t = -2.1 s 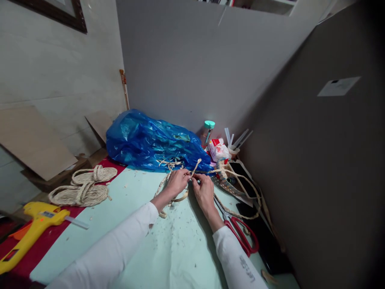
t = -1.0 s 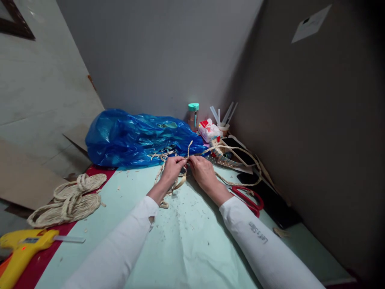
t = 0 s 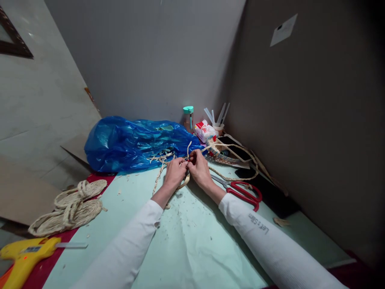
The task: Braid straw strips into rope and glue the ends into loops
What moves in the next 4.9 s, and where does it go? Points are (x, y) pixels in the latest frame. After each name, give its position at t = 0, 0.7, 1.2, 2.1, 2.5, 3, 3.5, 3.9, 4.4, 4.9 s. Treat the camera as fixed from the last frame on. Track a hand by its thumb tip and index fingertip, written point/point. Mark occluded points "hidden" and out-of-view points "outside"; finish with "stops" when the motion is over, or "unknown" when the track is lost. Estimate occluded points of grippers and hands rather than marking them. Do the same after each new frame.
braided straw rope: (187, 161) (189, 164) (186, 160) (185, 162) (191, 161) (183, 157) (190, 160) (200, 158) (212, 170) (205, 174)
left hand: (186, 162)/(189, 165) (188, 164)/(191, 164) (184, 163)/(188, 163) (183, 163)/(187, 162) (185, 169)/(195, 167) (183, 157)/(187, 159) (153, 151)/(159, 142) (161, 175)/(163, 177) (183, 192)/(184, 206) (188, 207)/(189, 218)
right hand: (191, 164)/(190, 158) (190, 156)/(190, 158) (191, 163)/(188, 161) (186, 160)/(186, 161) (185, 162)/(187, 163) (186, 165)/(184, 164) (216, 142)/(212, 149) (239, 129)/(233, 137) (240, 132)/(237, 139) (229, 139)/(222, 145)

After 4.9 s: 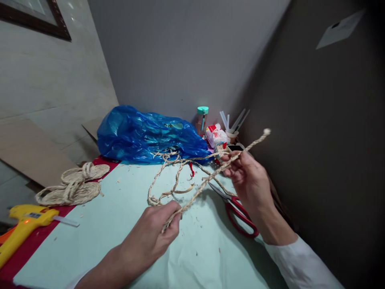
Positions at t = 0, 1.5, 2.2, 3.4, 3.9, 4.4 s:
braided straw rope: (203, 185) (183, 200) (166, 200) (134, 182) (156, 155) (168, 160)
red-handled scissors: (235, 210) (235, 210) hidden (205, 174) (191, 171) (202, 174)
left hand: (179, 215)/(177, 226) (170, 212)/(183, 206) (159, 208)/(160, 216) (123, 232)/(130, 246) (141, 200)/(140, 197) (169, 205)/(167, 206)
right hand: (239, 153)/(229, 157) (185, 192)/(187, 202) (212, 201)/(209, 195) (177, 191)/(186, 162) (170, 177)/(170, 168) (185, 173)/(188, 165)

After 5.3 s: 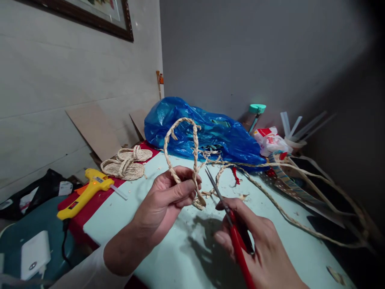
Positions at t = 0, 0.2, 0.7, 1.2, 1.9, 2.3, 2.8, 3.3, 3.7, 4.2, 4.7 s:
braided straw rope: (185, 121) (186, 119) (219, 138) (225, 148) (233, 163) (232, 165) (234, 162) (232, 171) (229, 177) (216, 164) (202, 149)
red-handled scissors: (231, 223) (234, 223) (253, 220) (251, 232) (258, 212) (259, 213) (283, 208) (281, 217) (267, 223) (256, 225) (235, 224)
left hand: (198, 181)/(194, 178) (199, 185)/(196, 181) (217, 216)/(215, 211) (223, 229)/(220, 217) (241, 261)/(235, 260) (243, 273)/(238, 277) (239, 251)/(233, 246) (235, 236)/(232, 231) (234, 224)/(225, 215) (226, 212)/(221, 209) (212, 197)/(205, 193)
right hand: (211, 230)/(218, 221) (214, 226)/(218, 218) (232, 218)/(231, 211) (233, 231)/(236, 219) (241, 212)/(252, 194) (241, 213)/(252, 194) (251, 199)/(253, 194) (255, 215)/(244, 212) (232, 219)/(246, 223) (226, 219)/(241, 222) (219, 228)/(229, 219)

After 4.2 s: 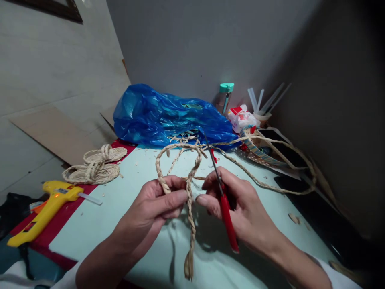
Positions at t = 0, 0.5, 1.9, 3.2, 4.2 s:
braided straw rope: (180, 147) (161, 133) (163, 136) (187, 144) (149, 138)
red-handled scissors: (223, 197) (209, 201) (214, 190) (212, 218) (216, 215)
left hand: (193, 192)/(191, 190) (175, 180)/(171, 178) (180, 178)/(175, 175) (204, 180)/(204, 171) (173, 159)/(168, 160)
right hand: (196, 198)/(212, 197) (195, 208)/(204, 198) (189, 194)/(197, 191) (179, 228)/(197, 223) (196, 214)/(209, 217)

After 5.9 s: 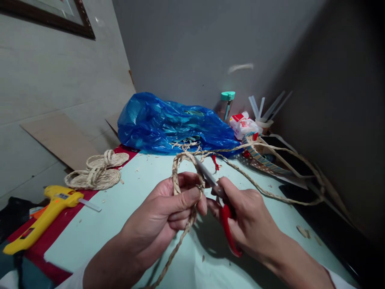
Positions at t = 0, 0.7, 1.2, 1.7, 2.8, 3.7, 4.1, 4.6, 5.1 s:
braided straw rope: (186, 154) (204, 167) (200, 178) (197, 186) (194, 179) (195, 177) (174, 162) (174, 164) (176, 166)
red-handled scissors: (222, 201) (252, 183) (241, 196) (235, 207) (234, 217) (239, 211) (219, 199) (214, 201) (217, 199)
left hand: (203, 189)/(200, 186) (212, 192)/(213, 187) (207, 186)/(210, 179) (207, 192)/(206, 196) (202, 189)/(199, 191) (203, 195)/(196, 194) (179, 178)/(159, 186) (181, 187)/(169, 187) (183, 185)/(175, 185)
right hand: (212, 202)/(221, 206) (218, 182)/(219, 175) (214, 196)/(214, 199) (203, 203)/(209, 195) (209, 209)/(219, 217) (214, 202)/(221, 207) (210, 201)/(215, 202) (209, 204)/(211, 202) (224, 200)/(217, 201)

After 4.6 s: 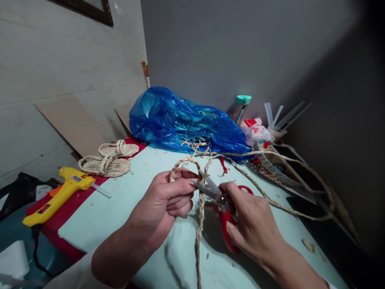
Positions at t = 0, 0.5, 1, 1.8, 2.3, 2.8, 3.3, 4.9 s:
braided straw rope: (194, 162) (195, 165) (198, 168) (220, 180) (210, 171) (209, 176) (220, 201) hidden
red-handled scissors: (224, 203) (227, 201) (247, 197) (258, 182) (231, 204) (230, 196) (262, 188) (215, 199)
left hand: (199, 185)/(186, 184) (202, 184)/(193, 183) (204, 181)/(196, 181) (216, 187)/(224, 193) (208, 186)/(215, 175) (211, 185)/(213, 174) (229, 213)/(222, 223) unknown
right hand: (219, 205)/(221, 204) (234, 203)/(228, 203) (223, 190)/(231, 198) (248, 178)/(255, 174) (221, 202)/(230, 197) (232, 199)/(231, 201) (230, 187)/(234, 173) (222, 204)/(220, 196)

